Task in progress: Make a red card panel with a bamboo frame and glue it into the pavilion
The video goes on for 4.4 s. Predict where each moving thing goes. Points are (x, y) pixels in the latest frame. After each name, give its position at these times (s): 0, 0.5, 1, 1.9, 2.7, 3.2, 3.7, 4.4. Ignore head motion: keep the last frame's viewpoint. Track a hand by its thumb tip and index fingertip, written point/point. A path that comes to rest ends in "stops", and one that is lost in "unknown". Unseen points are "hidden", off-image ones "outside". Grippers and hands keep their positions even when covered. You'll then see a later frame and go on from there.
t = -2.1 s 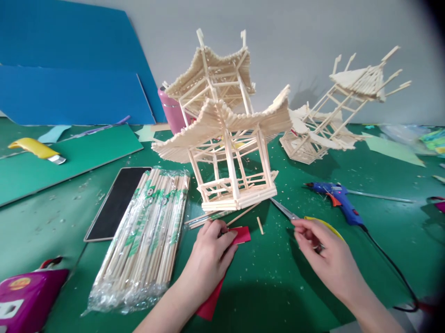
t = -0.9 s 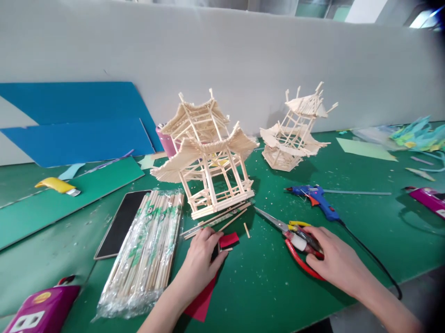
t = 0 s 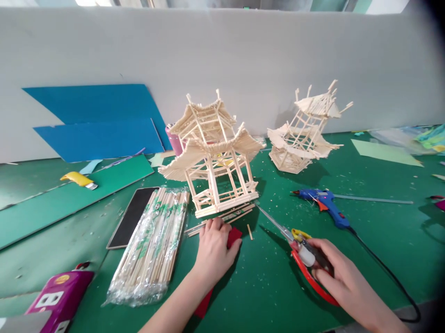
red and yellow handled scissors: (300, 250) (297, 252) (293, 254) (291, 251) (292, 241) stops
small red card piece: (234, 237) (230, 235) hidden hidden hidden (218, 253) (217, 235) (234, 241)
left hand: (237, 239)/(233, 234) (229, 231)/(231, 238) (215, 238)/(223, 240) (220, 241)/(221, 249) (224, 242)/(222, 256) (223, 243)/(224, 256) (218, 238)/(225, 238) (219, 241)/(223, 228)
right hand: (316, 265)/(303, 246) (314, 267)/(302, 249) (310, 269)/(298, 249) (309, 268)/(296, 248) (308, 256)/(302, 236) (242, 254)/(233, 241) (242, 250)/(234, 237) (241, 238)/(238, 240)

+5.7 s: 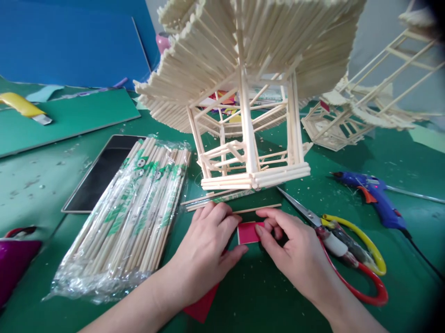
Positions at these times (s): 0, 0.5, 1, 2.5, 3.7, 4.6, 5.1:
small red card piece: (250, 232) (256, 229) (271, 236) (265, 257) stops
blue hot glue gun: (373, 190) (373, 190) (373, 190) (389, 210) (311, 236) (308, 234) (311, 234)
right hand: (263, 228)/(256, 216) (269, 225)/(264, 209) (286, 244)/(282, 245) (410, 229)/(379, 238) (311, 275)/(303, 237) (308, 271)/(299, 239) (312, 270)/(301, 235)

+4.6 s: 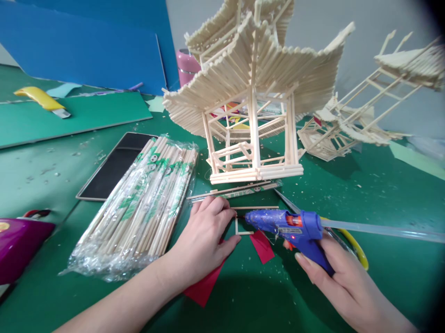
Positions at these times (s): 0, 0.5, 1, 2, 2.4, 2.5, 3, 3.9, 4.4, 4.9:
blue hot glue gun: (300, 229) (304, 229) (303, 229) (301, 229) (306, 229) (308, 229) (314, 230) (321, 230) (307, 242) (303, 235)
right hand: (300, 262)/(293, 235) (303, 261)/(294, 231) (303, 262)/(295, 231) (301, 261)/(293, 234) (307, 261)/(297, 234) (307, 261)/(298, 236) (314, 260)/(305, 236) (317, 259)/(307, 236) (308, 274)/(299, 242) (304, 267)/(295, 239)

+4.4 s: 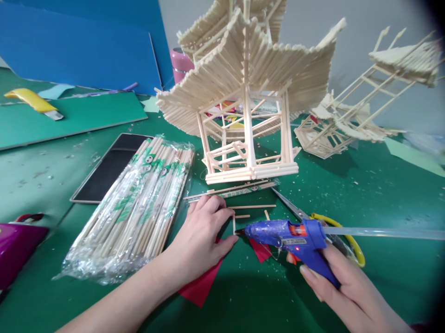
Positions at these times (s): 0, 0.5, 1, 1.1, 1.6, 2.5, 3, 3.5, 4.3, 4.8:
blue hot glue gun: (304, 240) (299, 233) (304, 240) (306, 241) (305, 242) (309, 243) (313, 244) (319, 245) (324, 244) (298, 235)
right hand: (305, 272)/(296, 240) (301, 265)/(293, 237) (304, 273)/(295, 239) (305, 273)/(296, 240) (305, 274)/(296, 244) (310, 277)/(300, 243) (315, 278)/(305, 243) (319, 278)/(310, 248) (323, 278)/(312, 247) (301, 268)/(293, 237)

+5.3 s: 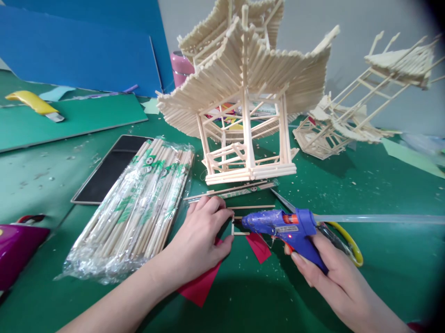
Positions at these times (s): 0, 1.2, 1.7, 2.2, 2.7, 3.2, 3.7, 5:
small red card piece: (259, 247) (259, 247) (259, 247) (259, 247) (255, 245) (256, 248) (257, 250) (254, 218)
blue hot glue gun: (296, 228) (299, 233) (340, 224) (337, 203) (340, 203) stops
left hand: (229, 232)/(236, 219) (229, 233)/(236, 220) (229, 231)/(236, 218) (228, 229)/(234, 217) (229, 229)/(234, 216) (229, 229)/(233, 216) (237, 234)/(247, 221) (228, 232)/(235, 218)
right hand: (297, 257)/(288, 234) (300, 262)/(293, 238) (340, 252)/(340, 253) (349, 215)/(351, 206) (262, 250)/(264, 242) (266, 256)/(258, 247) (267, 255)/(258, 242) (259, 208)/(253, 206)

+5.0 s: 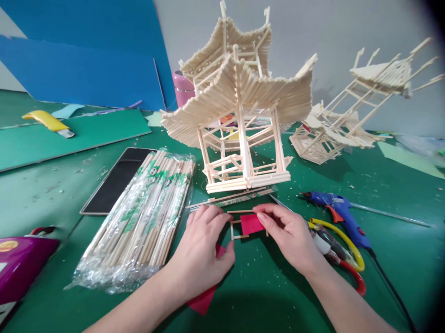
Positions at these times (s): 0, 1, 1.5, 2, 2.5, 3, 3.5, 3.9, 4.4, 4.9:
small red card piece: (252, 224) (240, 227) (240, 227) (240, 227) stops
left hand: (229, 238)/(235, 224) (232, 239)/(233, 223) (232, 238)/(233, 223) (233, 236)/(234, 221) (233, 236)/(233, 223) (231, 239)/(239, 227) (231, 234)/(241, 234) stops
right hand: (259, 214)/(252, 212) (252, 220)/(248, 204) (252, 221)/(247, 205) (251, 221)/(246, 206) (250, 220)/(247, 205) (251, 221)/(247, 205) (251, 220)/(248, 205) (252, 221)/(248, 204) (252, 220)/(248, 204) (255, 220)/(251, 203)

